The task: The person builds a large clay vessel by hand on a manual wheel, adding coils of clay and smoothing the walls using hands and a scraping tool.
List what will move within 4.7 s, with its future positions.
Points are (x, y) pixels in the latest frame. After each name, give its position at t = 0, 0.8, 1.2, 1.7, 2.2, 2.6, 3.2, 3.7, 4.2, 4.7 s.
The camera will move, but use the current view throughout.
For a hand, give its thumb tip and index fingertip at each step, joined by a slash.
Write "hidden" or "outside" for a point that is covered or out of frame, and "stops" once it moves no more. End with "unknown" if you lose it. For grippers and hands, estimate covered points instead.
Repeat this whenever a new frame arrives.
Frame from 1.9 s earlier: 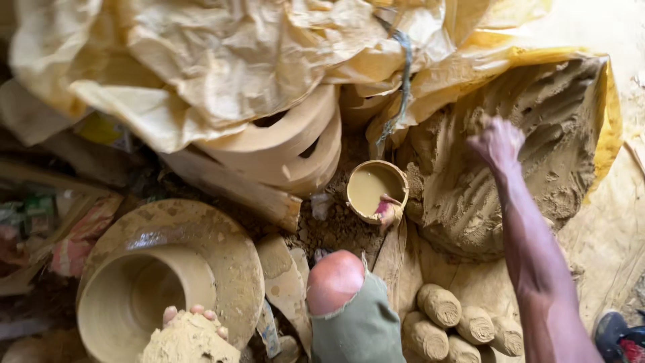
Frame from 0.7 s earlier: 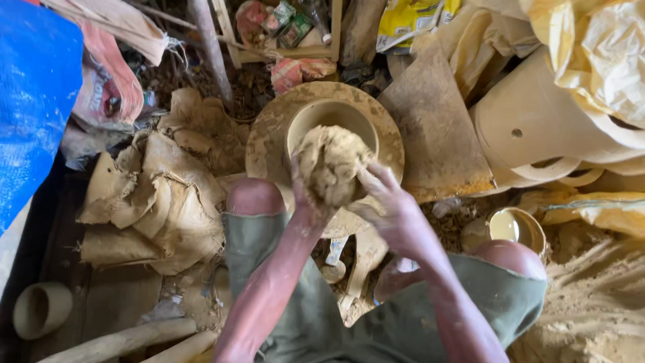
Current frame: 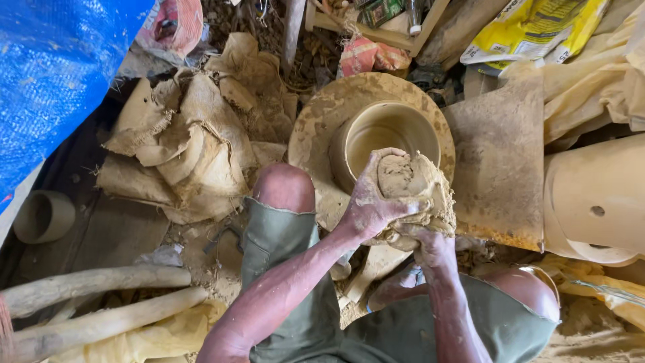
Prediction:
large lump of wet clay: (415, 192) (498, 190) (500, 184) (414, 182) (423, 191) (420, 187) (423, 179) (434, 183) (402, 161) (429, 180)
left hand: (415, 207)/(400, 154) (465, 223)/(454, 173) (458, 242)/(445, 159) (393, 183)/(403, 176) (416, 198)/(410, 178) (418, 187)/(415, 176) (432, 194)/(402, 150) (451, 199)/(426, 153) (409, 179)/(386, 144) (438, 202)/(405, 158)
right hand: (404, 225)/(408, 206) (474, 213)/(486, 196) (480, 216)/(513, 203) (468, 258)/(525, 194) (427, 241)/(452, 199) (424, 226)/(447, 193) (432, 222)/(464, 182) (424, 224)/(458, 190) (470, 226)/(472, 209) (435, 230)/(444, 208)

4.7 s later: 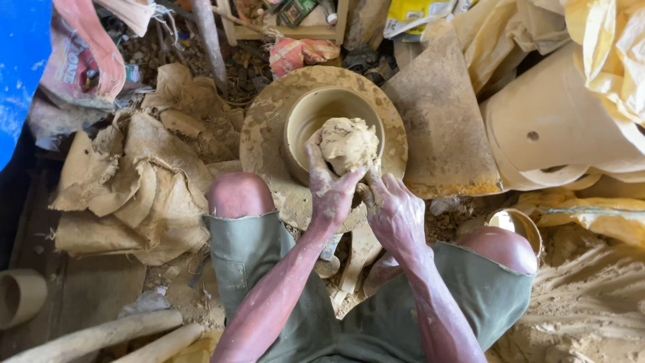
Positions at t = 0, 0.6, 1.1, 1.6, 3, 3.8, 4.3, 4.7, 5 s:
large lump of wet clay: (350, 147) (348, 145) (349, 145) (350, 150) (368, 161) (358, 155) (349, 156) stops
left hand: (362, 165)/(324, 133) (366, 167)/(323, 127) (361, 168)/(330, 129) (364, 171)/(334, 132) (381, 182)/(348, 143) (368, 170)/(346, 136) (341, 158)/(314, 141) (335, 158)/(343, 151) (330, 157)/(339, 148)
right hand: (368, 193)/(370, 170) (357, 196)/(365, 169) (370, 183)/(377, 156) (371, 174)/(378, 149) (384, 187)/(388, 172) (405, 188)/(395, 190) (415, 188)/(413, 179) (423, 186)/(422, 164) (413, 187)/(420, 165)

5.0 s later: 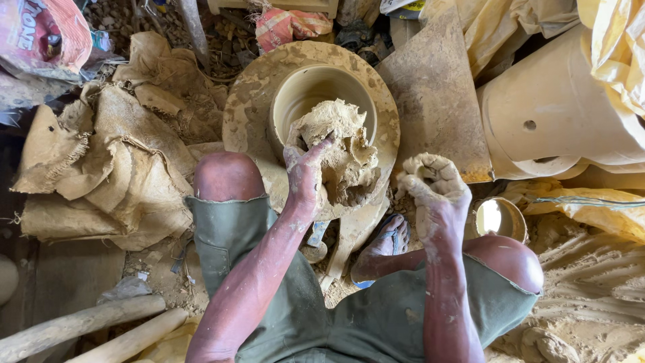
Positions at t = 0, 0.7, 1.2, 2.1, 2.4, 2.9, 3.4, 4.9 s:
large lump of wet clay: (340, 146) (338, 147) (339, 150) (366, 157) (364, 154) (337, 155) (340, 161) (386, 175)
left hand: (323, 145)/(332, 135) (327, 143)/(328, 130) (326, 145)/(331, 133) (349, 165)/(340, 148) (350, 176)/(360, 167) (316, 140)/(324, 124) (321, 157)/(334, 149) (337, 179)/(350, 137)
right hand: (410, 179)/(418, 156) (426, 171)/(419, 154) (427, 175)/(420, 151) (355, 210)/(405, 147) (375, 181)/(392, 160) (412, 197)/(420, 130) (354, 208)/(364, 184) (439, 200)/(405, 154)

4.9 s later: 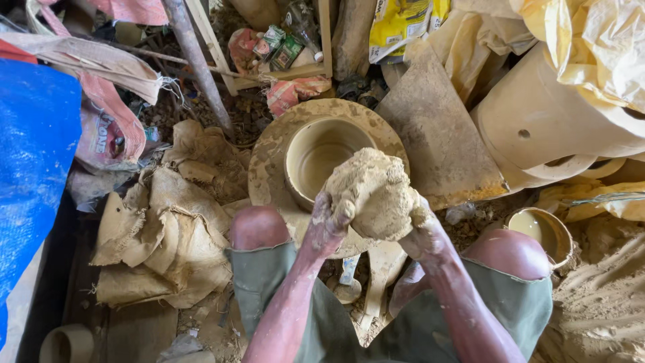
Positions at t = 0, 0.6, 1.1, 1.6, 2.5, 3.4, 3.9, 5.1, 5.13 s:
large lump of wet clay: (371, 194) (348, 195) (363, 173) (346, 188) (326, 172) (315, 173) (318, 180) (340, 190) (342, 192)
left hand: (324, 203)/(338, 167) (356, 192)/(354, 175) (361, 205)/(337, 172) (339, 205)/(315, 180) (302, 178)/(310, 163) (287, 187)/(293, 172) (274, 192)/(302, 171) (293, 179)/(323, 160) (297, 179)/(324, 161)
right hand: (416, 208)/(389, 173) (352, 234)/(366, 182) (381, 198)/(395, 167) (354, 232)/(382, 159) (355, 231)/(382, 167) (346, 232)/(369, 170) (331, 237)/(340, 197) (340, 234)/(356, 187) (340, 236)/(356, 190)

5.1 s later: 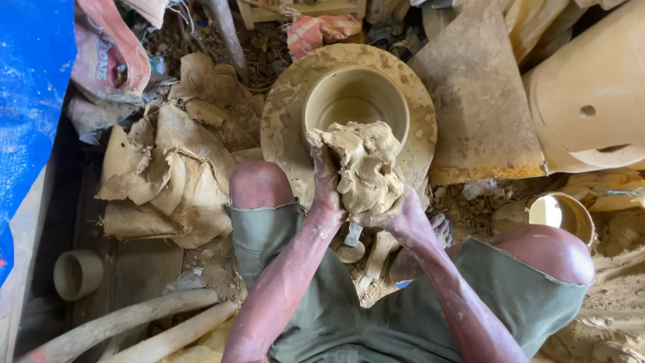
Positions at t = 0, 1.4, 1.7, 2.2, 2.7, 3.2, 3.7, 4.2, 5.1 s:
large lump of wet clay: (363, 168) (370, 174) (383, 175) (381, 181) (372, 187) (379, 188) (378, 196) (394, 225) (465, 50)
left hand: (314, 150)/(344, 131) (342, 149)/(359, 132) (349, 158)/(372, 123) (374, 169)/(373, 127) (395, 193)/(384, 152) (401, 203)/(390, 146) (417, 212)/(396, 154) (406, 235)/(411, 181) (377, 158)/(357, 114)
right hand: (358, 217)/(378, 167) (363, 216)/(376, 171) (375, 224)/(388, 179) (372, 216)/(374, 183) (366, 224)/(373, 182) (382, 230)/(375, 182) (368, 241)/(377, 195) (378, 252)/(374, 221) (520, 8)/outside

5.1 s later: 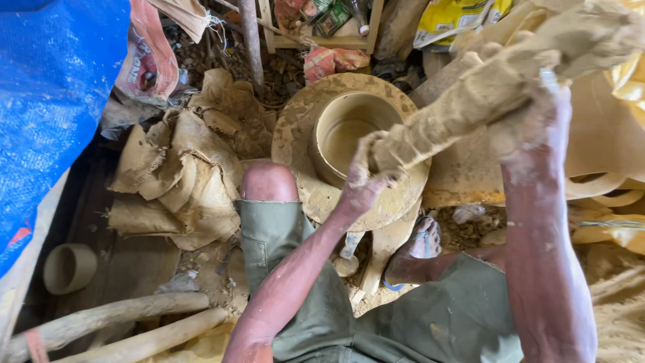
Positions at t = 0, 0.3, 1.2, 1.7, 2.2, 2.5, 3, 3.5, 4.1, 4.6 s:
large lump of wet clay: (494, 89) (449, 67) (407, 60) (402, 59) (407, 60) (416, 64) (409, 72) (418, 67) (414, 69) (400, 60)
open cylindrical clay vessel: (358, 138) (365, 145) (351, 151) (351, 150) (349, 151) (352, 151) (347, 153) (347, 146) stops
round pottery wheel: (351, 152) (359, 157) (353, 167) (349, 164) (349, 166) (354, 168) (345, 167) (344, 157) (348, 163) (349, 162)
left hand: (404, 174)/(388, 133) (367, 98)/(347, 69) (348, 116)/(326, 100) (337, 120)/(315, 90) (342, 109)/(336, 99) (355, 111)/(346, 67) (345, 108)/(346, 76) (351, 91)/(354, 77) (350, 110)/(345, 75) (342, 94)/(342, 78)
right hand: (545, 61)/(536, 43) (486, 64)/(492, 40) (441, 60)/(441, 42) (442, 55)/(447, 41) (442, 62)/(442, 46) (444, 57)/(447, 44) (442, 70)/(456, 65) (440, 72)/(448, 65) (438, 70)/(458, 68) (420, 55)/(437, 38)

